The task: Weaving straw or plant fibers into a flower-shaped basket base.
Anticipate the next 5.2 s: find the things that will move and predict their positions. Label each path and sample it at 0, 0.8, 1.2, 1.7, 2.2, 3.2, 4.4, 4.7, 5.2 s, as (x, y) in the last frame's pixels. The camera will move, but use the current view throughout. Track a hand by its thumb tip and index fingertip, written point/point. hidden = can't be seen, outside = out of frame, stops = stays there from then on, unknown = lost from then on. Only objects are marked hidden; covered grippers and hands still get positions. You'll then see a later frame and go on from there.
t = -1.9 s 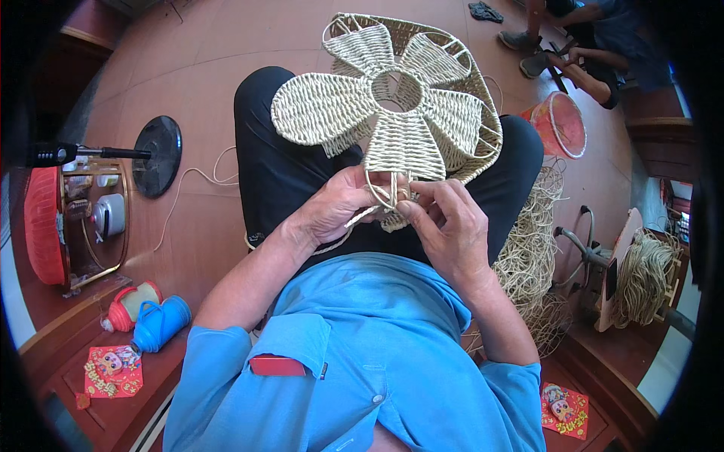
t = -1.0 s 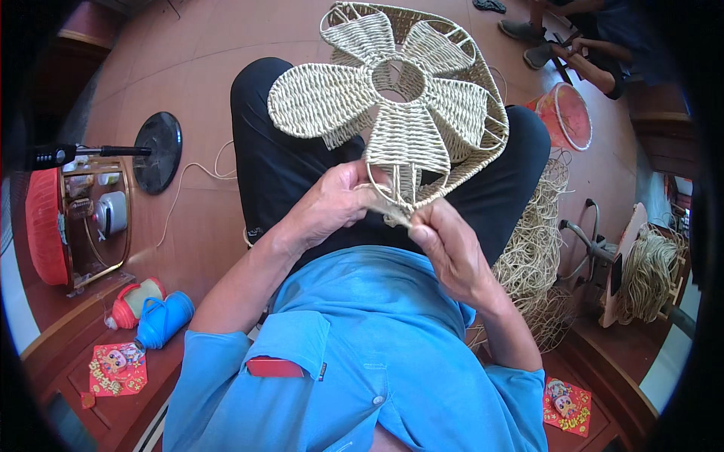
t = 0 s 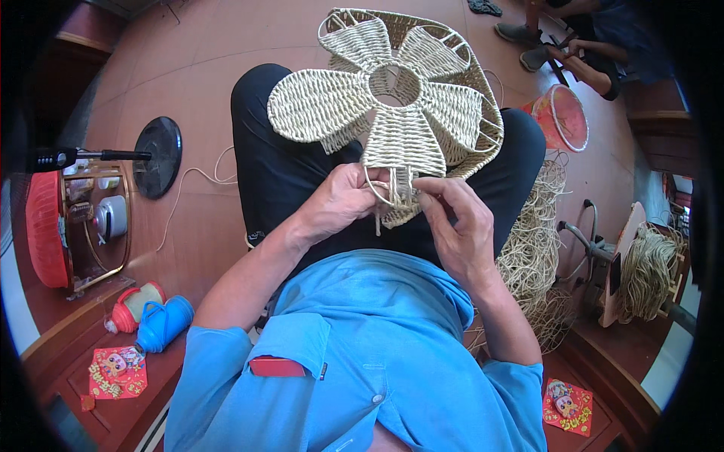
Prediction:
long twisted straw cord: (378, 215) (372, 220) (404, 225) (398, 239) (399, 237) (403, 248) (381, 242) (376, 227) (384, 205)
left hand: (396, 192)/(407, 190) (388, 192)/(393, 176) (387, 204)/(387, 201) (405, 219)/(402, 210) (383, 206)/(397, 205) (379, 220)/(381, 225) (390, 218)/(391, 213) (396, 207)/(402, 203) (401, 205)/(402, 202)
right hand: (425, 199)/(423, 184) (408, 194)/(406, 185) (420, 226)/(423, 224) (390, 268)/(389, 254) (412, 239)/(410, 215) (401, 242)/(402, 234) (424, 236)/(424, 212) (415, 246)/(415, 215) (411, 258)/(419, 216)

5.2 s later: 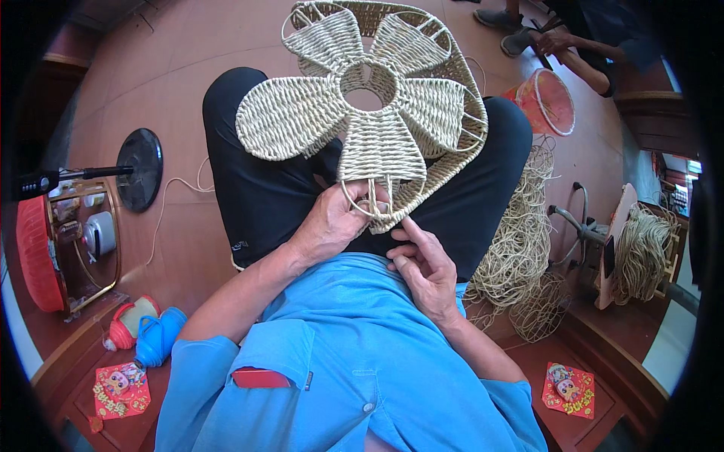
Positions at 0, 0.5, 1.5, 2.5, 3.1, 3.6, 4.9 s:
long twisted straw cord: (366, 207) (370, 210) (371, 211) (395, 222) (422, 225) (402, 228) (388, 202)
left hand: (384, 206)/(385, 203) (389, 208)/(387, 205) (396, 210)/(401, 205) (392, 218)/(399, 214) (380, 232)/(402, 211) (385, 218)/(391, 215) (389, 205)/(390, 189)
right hand: (398, 259)/(404, 216) (400, 266)/(409, 218) (411, 274)/(408, 224) (400, 237)/(406, 225) (436, 228)/(432, 230) (402, 235)/(405, 253) (400, 206)/(403, 197)

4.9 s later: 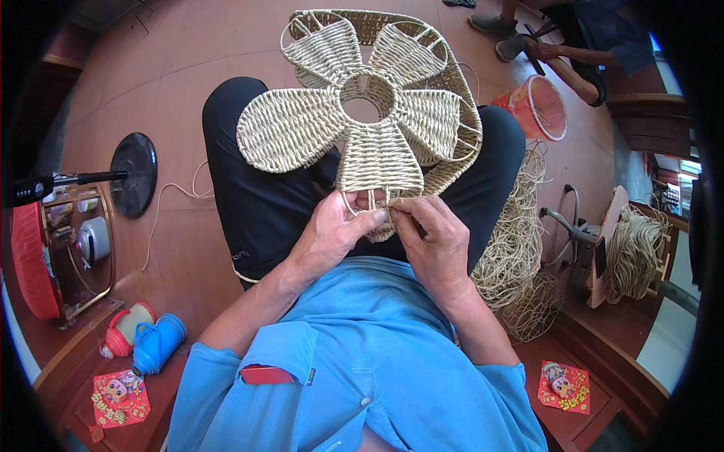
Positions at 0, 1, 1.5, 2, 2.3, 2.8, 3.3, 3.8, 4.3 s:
long twisted straw cord: (387, 208) (388, 214) (362, 225) (377, 228) (365, 230) (360, 224) (365, 219) (368, 221) (376, 225)
left hand: (388, 211)/(389, 195) (375, 213)/(382, 195) (365, 231)/(361, 200) (368, 232)/(374, 221) (356, 237)/(357, 233) (352, 229)/(352, 225) (357, 208)/(349, 200) (358, 217)/(362, 215) (369, 217)/(368, 217)
right hand: (399, 211)/(401, 203) (398, 212)/(404, 201) (405, 218)/(398, 204) (386, 240)/(391, 207) (384, 242)/(387, 208) (375, 230)/(382, 223) (377, 221)/(387, 223) (384, 223)/(387, 222) (393, 220)/(393, 211)

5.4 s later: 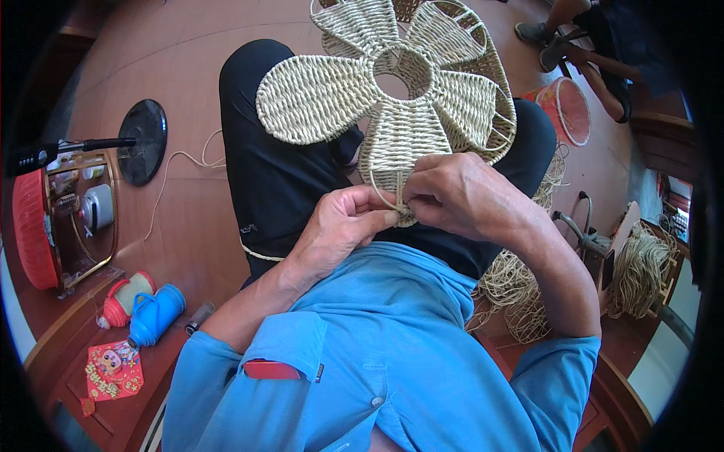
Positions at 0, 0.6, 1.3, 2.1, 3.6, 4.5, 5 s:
long twisted straw cord: (402, 211) (400, 209) (400, 208) (404, 210) (380, 214) (396, 211) (375, 233)
left hand: (397, 216)/(401, 206) (397, 208)/(395, 199) (399, 208)/(402, 181) (395, 212)/(401, 176) (393, 214)/(401, 205) (391, 208)/(392, 199) (389, 207)/(394, 195)

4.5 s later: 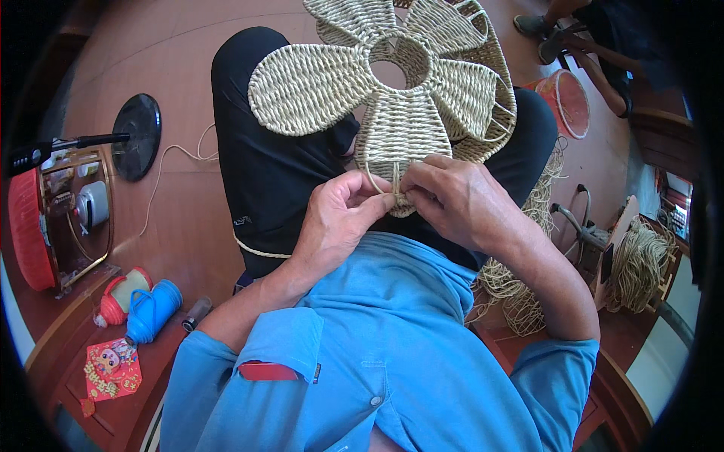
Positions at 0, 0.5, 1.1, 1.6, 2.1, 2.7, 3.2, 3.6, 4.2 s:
long twisted straw cord: (394, 202) (372, 224) (374, 222) (377, 223) (376, 222) (376, 222) (372, 220) (372, 221) (413, 200)
left hand: (388, 199)/(390, 190) (387, 198)/(391, 186) (394, 196)/(399, 160) (394, 196)/(400, 159) (391, 195)/(398, 166) (392, 196)/(394, 162) (396, 196)/(397, 154) (398, 195)/(400, 154) (403, 194)/(401, 193)
right hand: (418, 195)/(419, 188) (412, 197)/(420, 187) (419, 192)/(422, 184) (422, 203)/(420, 192) (419, 211)/(416, 204) (415, 202)/(419, 196) (414, 204)/(417, 196) (408, 204)/(414, 197) (438, 208)/(435, 195)

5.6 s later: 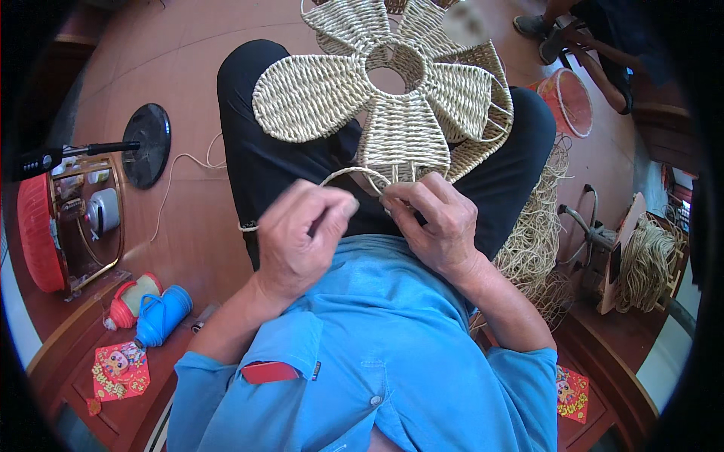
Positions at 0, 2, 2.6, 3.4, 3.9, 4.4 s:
woven flower-shaped basket frame: (391, 96) (416, 83) (392, 93) stops
long twisted straw cord: (337, 173) (301, 190) (310, 208) (298, 209) (275, 211) (296, 189)
left hand: (346, 202)/(346, 196) (132, 154)/(133, 152) (287, 163)/(296, 144) (246, 173)/(247, 144) (70, 186)/(65, 179) (390, 197)/(388, 188)
right hand: (391, 203)/(396, 196) (404, 188)/(417, 195) (388, 198)/(401, 199) (385, 195)/(399, 195) (386, 185)/(401, 183) (394, 170)/(405, 169)

